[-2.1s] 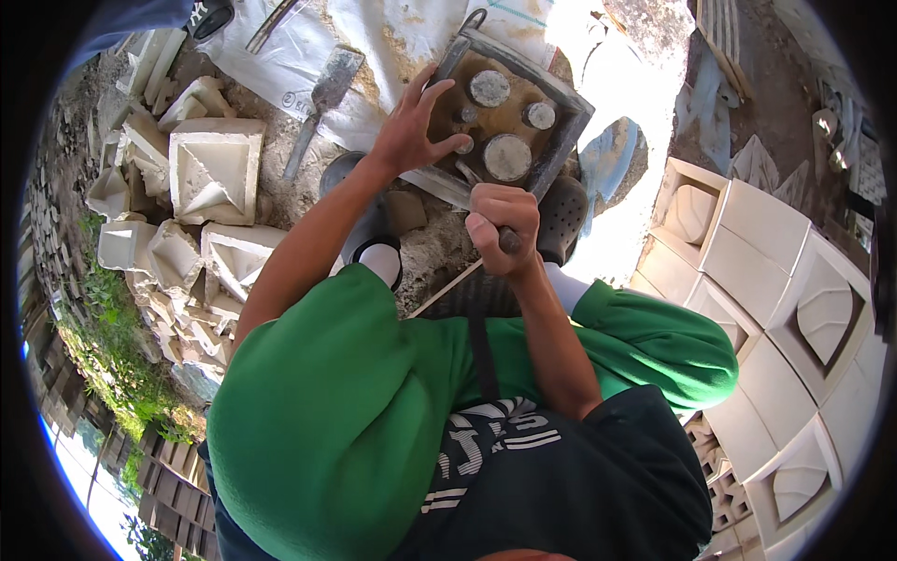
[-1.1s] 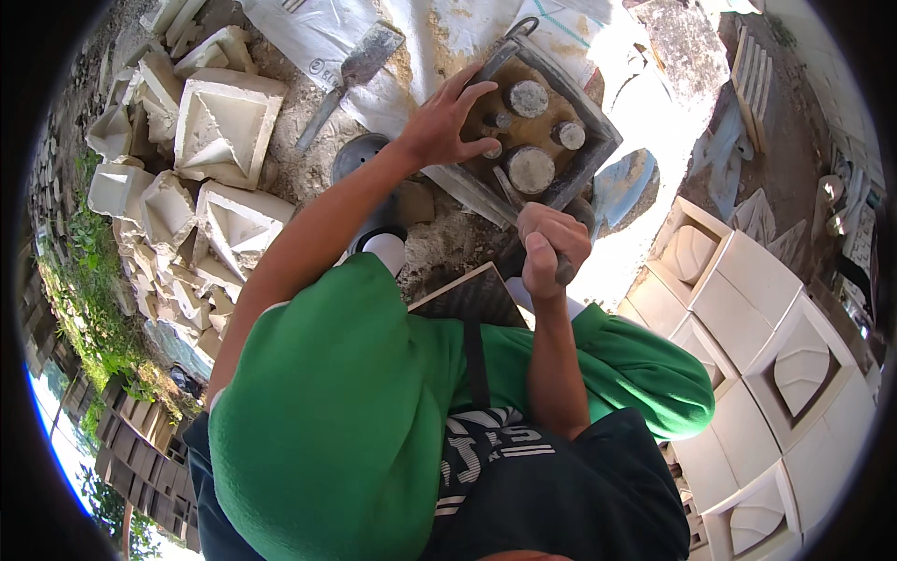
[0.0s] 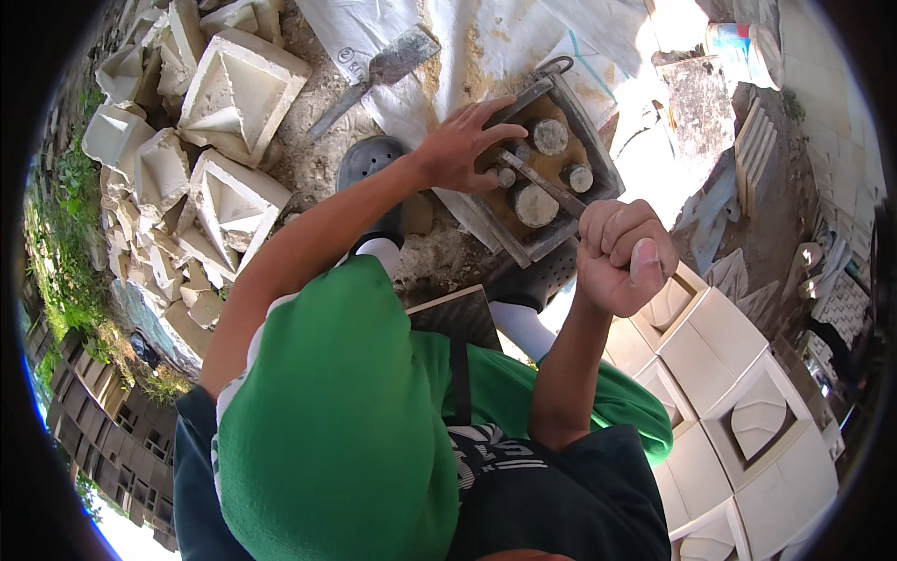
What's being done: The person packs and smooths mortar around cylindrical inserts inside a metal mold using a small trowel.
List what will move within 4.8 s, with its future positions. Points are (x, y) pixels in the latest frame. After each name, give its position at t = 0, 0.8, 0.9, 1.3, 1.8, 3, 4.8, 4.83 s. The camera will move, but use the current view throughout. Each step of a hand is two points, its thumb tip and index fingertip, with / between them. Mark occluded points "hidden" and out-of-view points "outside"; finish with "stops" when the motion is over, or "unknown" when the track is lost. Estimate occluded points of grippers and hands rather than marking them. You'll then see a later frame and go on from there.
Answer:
metal tamping tool with a flat rectangular head: (558, 195) (540, 177) (549, 187) (523, 172) (553, 193) (552, 200) (524, 174) (529, 175)
left hand: (496, 158)/(517, 123) (502, 184)/(533, 147) (501, 184)/(531, 146) (503, 188)/(530, 145) (504, 186)/(530, 145) (502, 191)/(526, 147) (476, 118)/(473, 125) (476, 119)/(472, 126)
right hand: (643, 247)/(620, 265) (568, 171)/(571, 200) (585, 177)/(584, 206) (536, 160)/(535, 176) (609, 206)/(602, 236) (584, 204)/(567, 207) (563, 175)/(570, 200) (571, 181)/(578, 207)

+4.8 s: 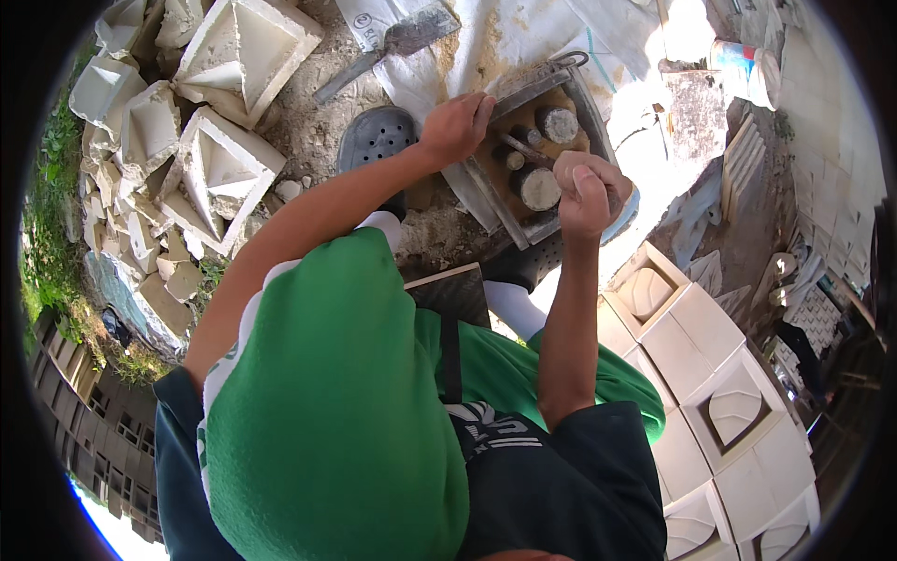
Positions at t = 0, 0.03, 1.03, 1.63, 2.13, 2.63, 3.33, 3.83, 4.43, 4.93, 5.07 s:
metal tamping tool with a flat rectangular head: (545, 161) (550, 163) (582, 154) (564, 156) (559, 159) (553, 144) (554, 147) (555, 150) (556, 152) (554, 150) (567, 168)
right hand: (583, 166)/(586, 191) (591, 173)/(593, 198) (679, 164)/(650, 192) (596, 136)/(580, 169) (589, 135)/(575, 166) (599, 135)/(584, 166) (592, 137)/(582, 173) (590, 129)/(582, 168) (605, 145)/(591, 179) (600, 151)/(592, 188) (615, 170)/(602, 207)

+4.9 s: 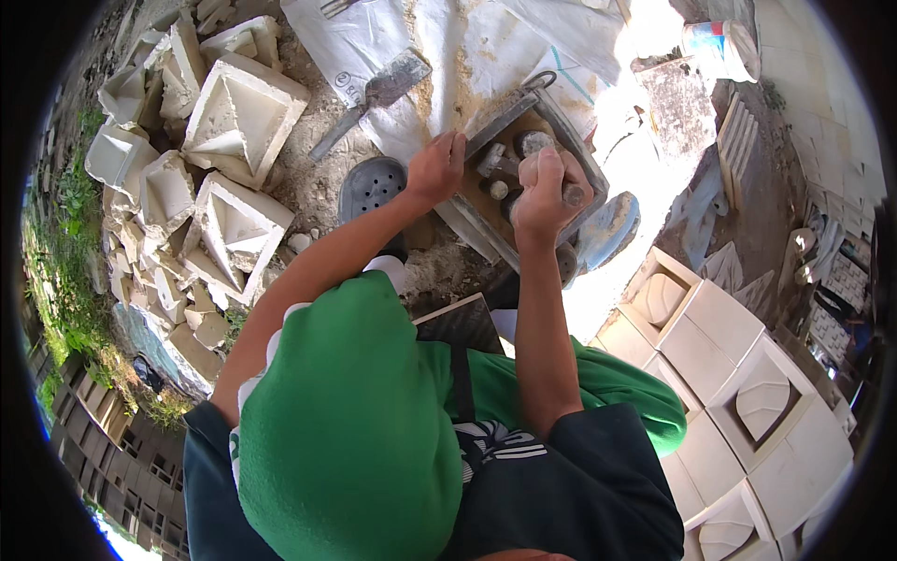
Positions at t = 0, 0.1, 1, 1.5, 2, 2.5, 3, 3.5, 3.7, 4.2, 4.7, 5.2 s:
metal tamping tool with a flat rectangular head: (520, 171) (534, 186) (541, 196) (539, 187) (529, 178) (531, 179) (530, 187) (538, 205) (535, 208) (530, 201) (517, 192) (516, 184)
right hand: (564, 163)/(562, 201) (581, 179)/(575, 217) (579, 183)/(565, 216) (587, 183)/(574, 218) (571, 182)/(556, 211) (569, 180)/(561, 215) (563, 182)/(550, 211) (568, 186)/(554, 216) (569, 201)/(556, 234) (556, 191)/(543, 220) (559, 198)/(545, 224) (567, 197)/(557, 231)

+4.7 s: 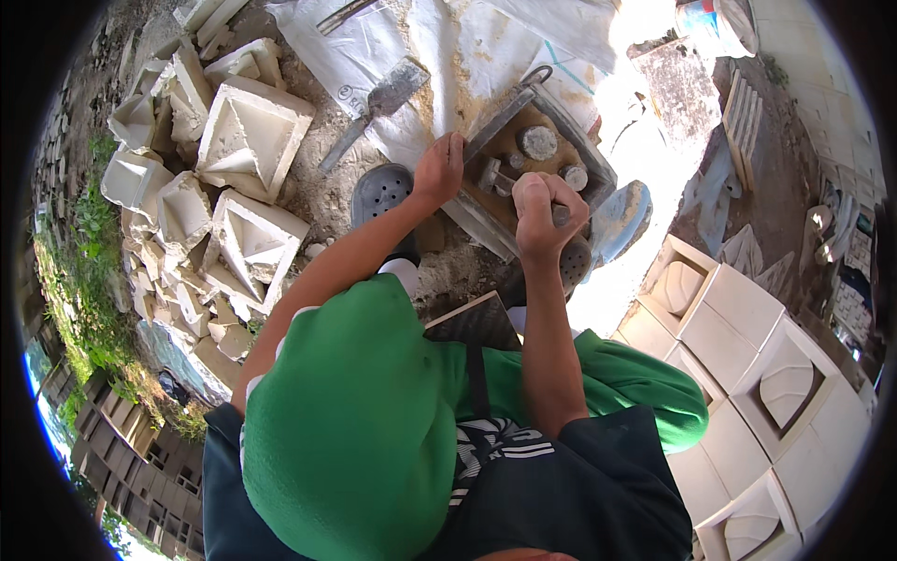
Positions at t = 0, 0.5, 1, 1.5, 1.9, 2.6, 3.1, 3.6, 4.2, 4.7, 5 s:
metal tamping tool with a flat rectangular head: (516, 188) (513, 180) (515, 194) (528, 192) (513, 198) (500, 203) (519, 193) (507, 187) (507, 194) (504, 203) (500, 196)
left hand: (457, 142)/(459, 148) (452, 138)/(456, 150) (454, 141)/(456, 149) (455, 140)/(459, 149) (455, 140)/(458, 149) (458, 140)/(459, 147) (453, 137)/(457, 149) (453, 139)/(457, 150) (442, 134)/(458, 151) stops
right hand: (557, 190)/(547, 217) (565, 189)/(558, 223) (551, 194)/(543, 225) (559, 189)/(547, 213) (548, 197)/(544, 228) (507, 192)/(528, 218) (539, 174)/(545, 207) (548, 174)/(547, 212) (537, 181)/(534, 216) (546, 186)/(545, 223) (541, 188)/(548, 222)

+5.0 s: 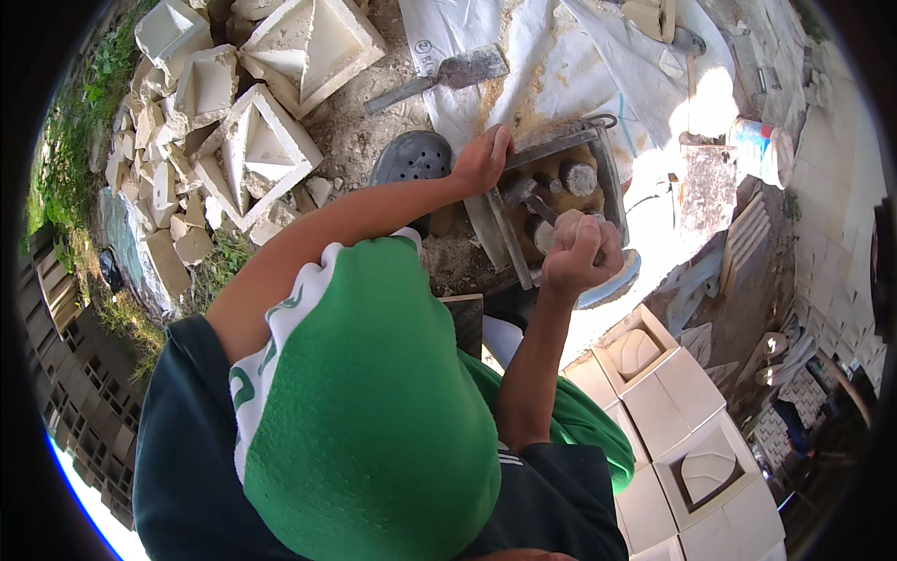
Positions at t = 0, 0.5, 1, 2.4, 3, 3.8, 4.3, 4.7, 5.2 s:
metal tamping tool with a flat rectangular head: (549, 215) (544, 222) (558, 221) (553, 212) (573, 226) (566, 218) (574, 221) (553, 220) (554, 224)
right hand: (589, 224)/(581, 256) (573, 240)/(574, 266) (591, 225)/(587, 257) (589, 228)/(581, 256) (594, 216)/(586, 250) (576, 212)/(572, 247) (596, 214)/(580, 248) (575, 238)/(558, 269) (579, 231)/(566, 259)

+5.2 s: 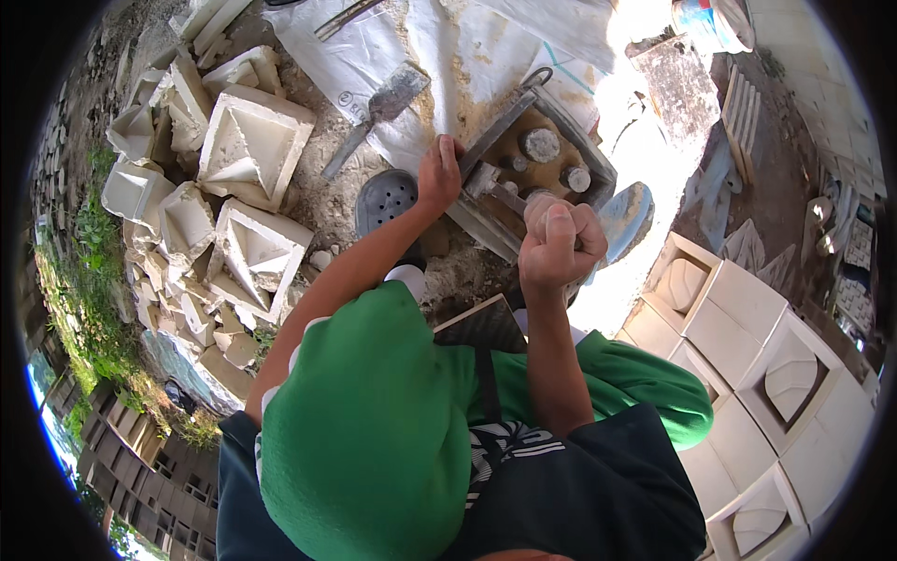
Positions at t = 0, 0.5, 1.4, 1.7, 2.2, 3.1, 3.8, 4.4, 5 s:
metal tamping tool with a flat rectangular head: (514, 203) (529, 215) (505, 218) (493, 213) (510, 214) (523, 216) (507, 209) (522, 224) (516, 206)
right hand: (541, 198)/(542, 231) (590, 250)/(579, 266) (533, 232)/(524, 258) (539, 232)/(528, 257) (569, 212)/(549, 247) (585, 207)/(562, 243) (560, 198)/(546, 239) (573, 229)/(557, 263) (576, 209)/(551, 248)

